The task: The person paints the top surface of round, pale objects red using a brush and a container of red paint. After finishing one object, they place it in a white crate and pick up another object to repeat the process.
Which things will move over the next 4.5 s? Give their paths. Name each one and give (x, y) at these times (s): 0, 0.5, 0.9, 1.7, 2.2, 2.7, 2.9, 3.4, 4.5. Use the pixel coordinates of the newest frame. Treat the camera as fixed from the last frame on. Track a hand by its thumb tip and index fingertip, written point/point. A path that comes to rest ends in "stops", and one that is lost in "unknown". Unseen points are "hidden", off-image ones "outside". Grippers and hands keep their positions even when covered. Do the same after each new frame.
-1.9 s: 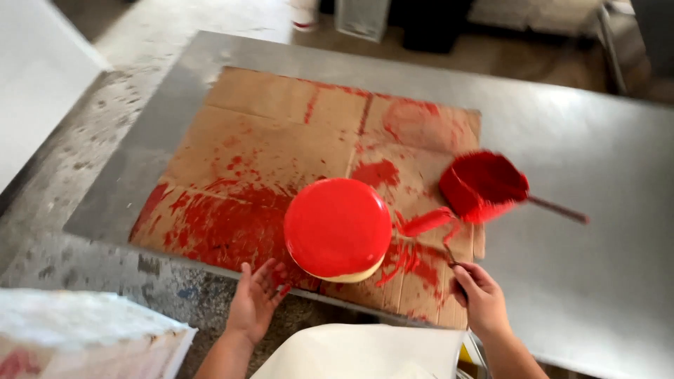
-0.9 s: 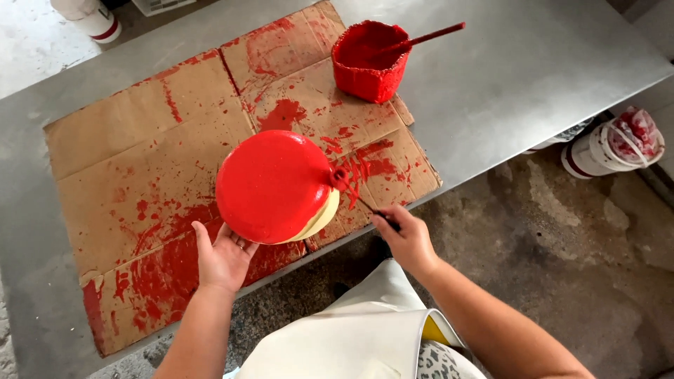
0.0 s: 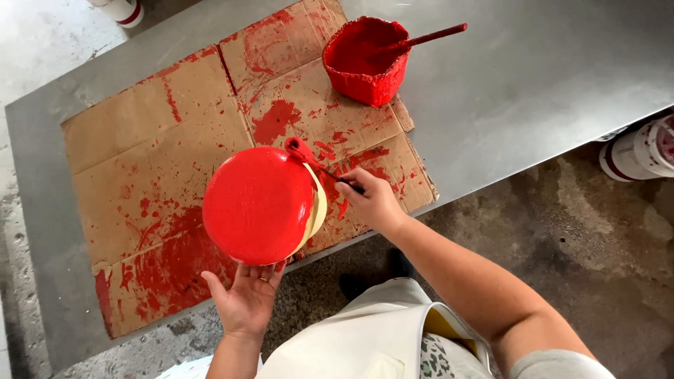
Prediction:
red-coated cheese wheel: (259, 205) (272, 199) (272, 198) (271, 199) (271, 198) (271, 197) (270, 199) (268, 200) (251, 208)
small paint roller: (318, 167) (330, 159) (350, 197) (338, 163) (337, 166) (338, 174) (345, 217) (339, 196) (331, 153)
left hand: (200, 274)/(251, 250) (236, 275)/(285, 246) (228, 280)/(280, 248) (222, 272)/(277, 245) (225, 271)/(278, 245) (208, 265)/(265, 241) (189, 255)/(247, 233) (169, 212)/(226, 207) (150, 238)/(210, 214)
right hand: (343, 190)/(344, 191) (353, 174)/(355, 176) (372, 211)/(371, 209) (366, 188)/(365, 189) (359, 189)/(359, 191) (359, 202)/(359, 203) (368, 238)/(368, 236) (357, 228)/(358, 222) (330, 182)/(329, 183)

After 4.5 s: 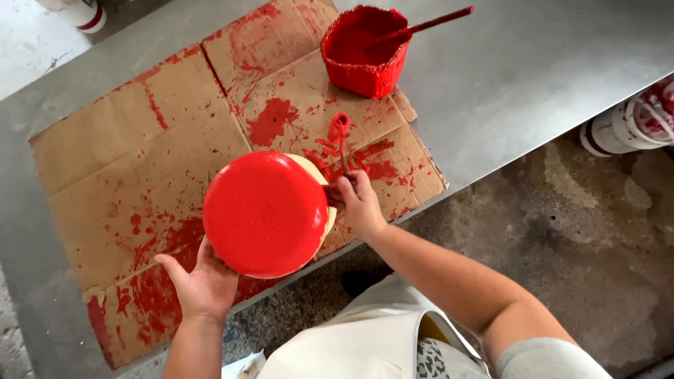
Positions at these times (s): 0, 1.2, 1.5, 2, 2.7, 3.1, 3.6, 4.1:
red-coated cheese wheel: (265, 215) (271, 215) (273, 216) (271, 219) (281, 206) stops
small paint roller: (341, 151) (335, 172) (357, 189) (366, 204) (351, 164) (371, 198) (368, 199) (364, 184)
left hand: (158, 258)/(219, 226) (209, 297)/(259, 255) (225, 304)/(267, 258) (250, 307)/(286, 273) (269, 301)/(319, 253) stops
right hand: (343, 181)/(341, 182) (361, 187)/(354, 185) (379, 199)/(373, 196) (392, 216)/(387, 215) (374, 178)/(373, 179) (391, 203)/(389, 208) (391, 207)/(391, 216) (388, 203)/(388, 209)

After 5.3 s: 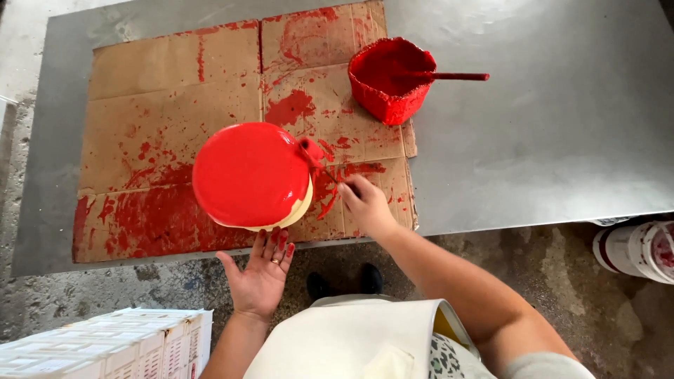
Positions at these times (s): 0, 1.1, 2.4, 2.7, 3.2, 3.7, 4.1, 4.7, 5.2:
red-coated cheese wheel: (252, 177) (253, 175) (245, 177) (229, 176) (232, 178) (238, 177) stops
small paint roller: (324, 169) (331, 208) (335, 205) (327, 151) (223, 125) (328, 162) (219, 138) (324, 169) (227, 149)
left hand: (216, 253)/(266, 233) (180, 269)/(229, 243) (142, 131)/(207, 142) (126, 168)/(185, 170) (139, 203)/(196, 197) (152, 213)/(204, 212) (153, 220)/(202, 213) stops
right hand: (342, 193)/(342, 201) (350, 229)/(346, 235) (316, 215)/(312, 219) (312, 172)/(311, 177) (253, 132)/(261, 129) (339, 181)/(337, 179) (249, 147)/(251, 137) (342, 194)/(339, 183) (259, 168)/(257, 165)

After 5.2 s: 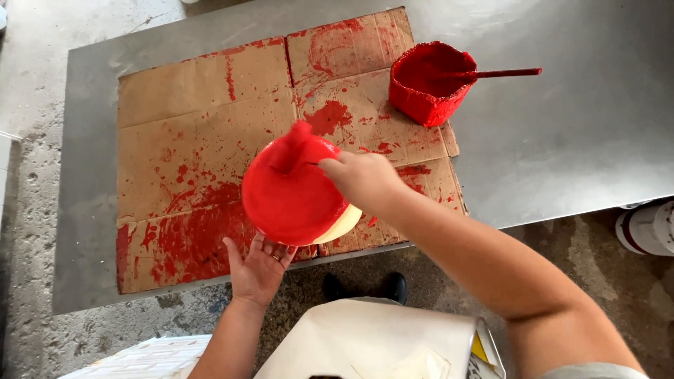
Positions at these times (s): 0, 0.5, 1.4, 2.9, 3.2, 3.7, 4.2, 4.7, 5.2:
red-coated cheese wheel: (296, 191) (295, 190) (298, 188) (321, 182) (313, 185) stops
small paint roller: (300, 160) (360, 156) (375, 202) (376, 153) (385, 202) (385, 199) (383, 183) (384, 177) (382, 197)
left hand: (221, 241)/(265, 228) (221, 234)/(267, 230) (232, 226)/(274, 216) (280, 247)/(328, 241) (270, 251)/(321, 244) (267, 252)/(317, 246) (266, 250)/(315, 246) (255, 249)/(301, 245) (252, 246)/(297, 243)
right hand: (333, 176)/(330, 173) (384, 182)/(375, 174) (394, 219)/(386, 219) (394, 172)/(385, 173) (404, 217)/(394, 211) (404, 220)/(393, 213) (398, 207)/(390, 207) (403, 201)/(395, 201) (404, 222)/(395, 222)

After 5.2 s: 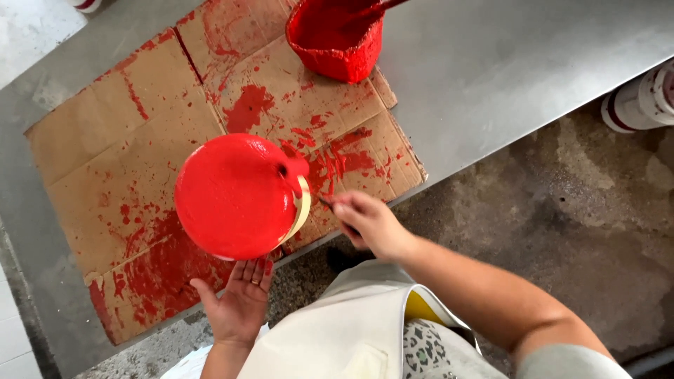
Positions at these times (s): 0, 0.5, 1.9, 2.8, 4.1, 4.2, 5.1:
red-coated cheese wheel: (236, 196) (239, 195) (240, 193) (237, 192) (232, 209) stops
small paint roller: (310, 187) (309, 173) (327, 204) (318, 189) (262, 148) (292, 168) (308, 171)
left hand: (188, 282)/(246, 255) (148, 274)/(207, 243) (153, 239)/(210, 218) (153, 262)/(212, 231) (152, 278)/(203, 251) (157, 277)/(205, 253) (166, 278)/(209, 246)
right hand: (339, 207)/(332, 208) (327, 203)/(321, 188) (346, 223)/(340, 219) (344, 211)/(336, 209) (292, 163)/(287, 162) (320, 189)/(312, 183) (344, 194)/(334, 186)

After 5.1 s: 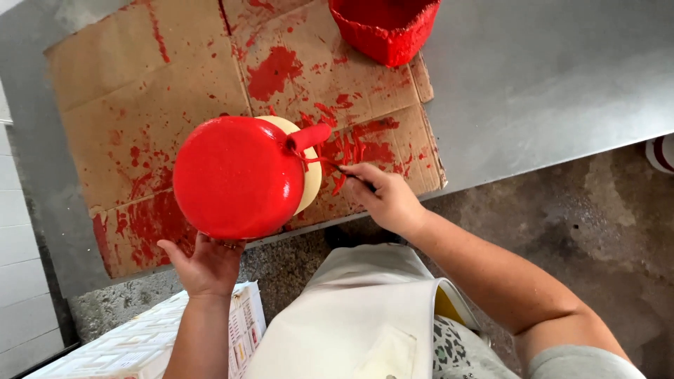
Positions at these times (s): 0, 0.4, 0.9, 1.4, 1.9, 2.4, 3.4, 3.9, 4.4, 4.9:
red-coated cheese wheel: (238, 178) (238, 179) (239, 178) (240, 176) (243, 175) (251, 175) (252, 178) (251, 176) (249, 176) (244, 180)
small paint roller: (319, 158) (310, 146) (321, 148) (324, 185) (327, 178) (315, 133) (337, 190) (343, 181) (342, 192) (327, 225)
left hand: (156, 241)/(205, 214) (160, 240)/(208, 214) (162, 237)/(209, 213) (166, 234)/(213, 211) (168, 235)/(216, 217) (188, 248)/(242, 223) (187, 247)/(241, 231) (181, 254)/(239, 228) (182, 258)/(238, 234) (155, 266)/(216, 240)
right hand: (352, 190)/(342, 179) (339, 173)/(330, 163) (353, 175)/(340, 167) (351, 201)/(344, 200) (354, 193)/(347, 190) (340, 147)/(332, 148) (358, 207)/(353, 205) (363, 204)/(357, 204) (362, 214)/(357, 213) (345, 246)/(341, 243)

